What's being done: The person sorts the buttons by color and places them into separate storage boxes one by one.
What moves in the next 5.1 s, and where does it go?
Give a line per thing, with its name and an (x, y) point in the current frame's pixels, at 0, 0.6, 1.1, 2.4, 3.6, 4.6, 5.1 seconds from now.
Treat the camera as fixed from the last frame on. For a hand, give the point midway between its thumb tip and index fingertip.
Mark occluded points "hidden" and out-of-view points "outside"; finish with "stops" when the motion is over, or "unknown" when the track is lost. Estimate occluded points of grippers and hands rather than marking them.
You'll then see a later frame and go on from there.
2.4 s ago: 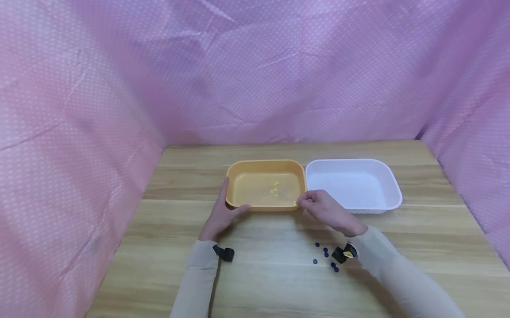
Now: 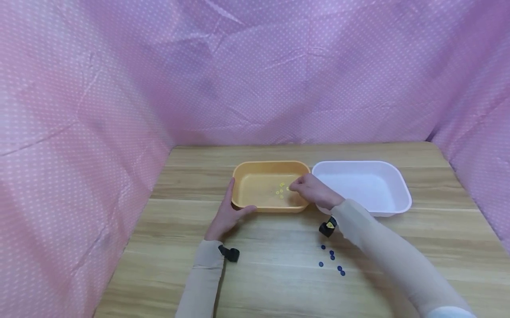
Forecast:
right hand: (292, 193) (289, 189) (287, 193) (286, 195) (289, 190) (333, 209) (339, 239)

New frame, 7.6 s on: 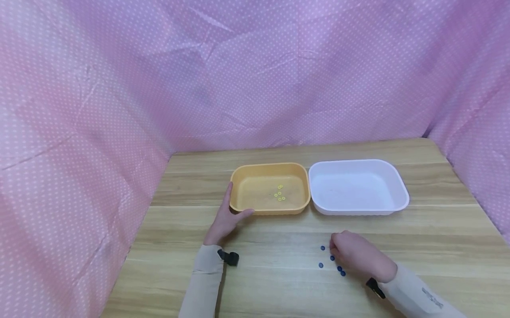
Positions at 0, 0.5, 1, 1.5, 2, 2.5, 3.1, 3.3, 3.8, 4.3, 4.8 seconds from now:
dark blue button: hidden hidden (331, 251) (330, 250) (330, 246) (331, 240) (334, 230) (335, 227) (337, 221) (343, 202) (350, 189)
right hand: (332, 256) (334, 257) (333, 255) (331, 252) (330, 248) (332, 242) (337, 232) (339, 230) (340, 224) (345, 205) (352, 192)

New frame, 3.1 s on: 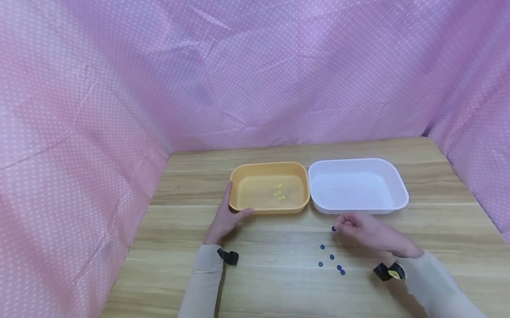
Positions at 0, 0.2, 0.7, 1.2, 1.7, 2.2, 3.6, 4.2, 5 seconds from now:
dark blue button: (334, 229) (334, 226) (336, 220) (343, 201) (350, 188) (355, 181) (356, 190) stops
right hand: (337, 231) (338, 229) (339, 223) (344, 204) (351, 191) (357, 184) (362, 190) (367, 189) (348, 229)

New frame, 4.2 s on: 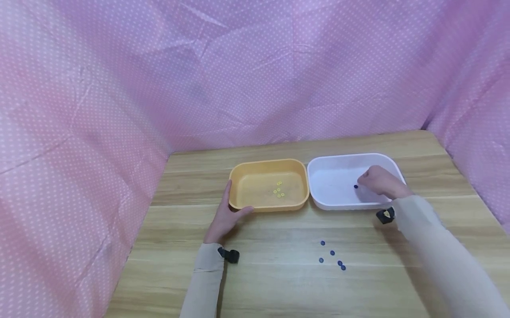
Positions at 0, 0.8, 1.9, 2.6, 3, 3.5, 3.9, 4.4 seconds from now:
right hand: (366, 184) (347, 225) (323, 253) (323, 254) (321, 255) (322, 258) stops

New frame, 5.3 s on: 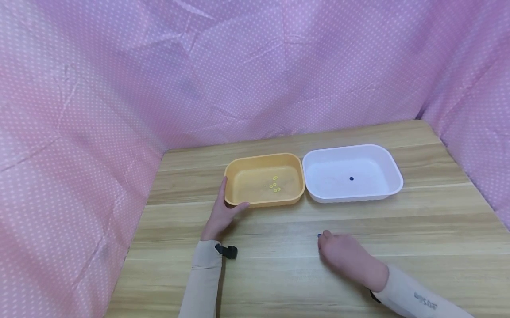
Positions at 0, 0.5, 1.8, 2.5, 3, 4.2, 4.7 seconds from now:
dark blue button: hidden hidden (332, 228) (357, 184) (362, 172) (357, 177) (358, 179)
right hand: (327, 248) (324, 251) (335, 230) (361, 186) (365, 173) (366, 177) (366, 178)

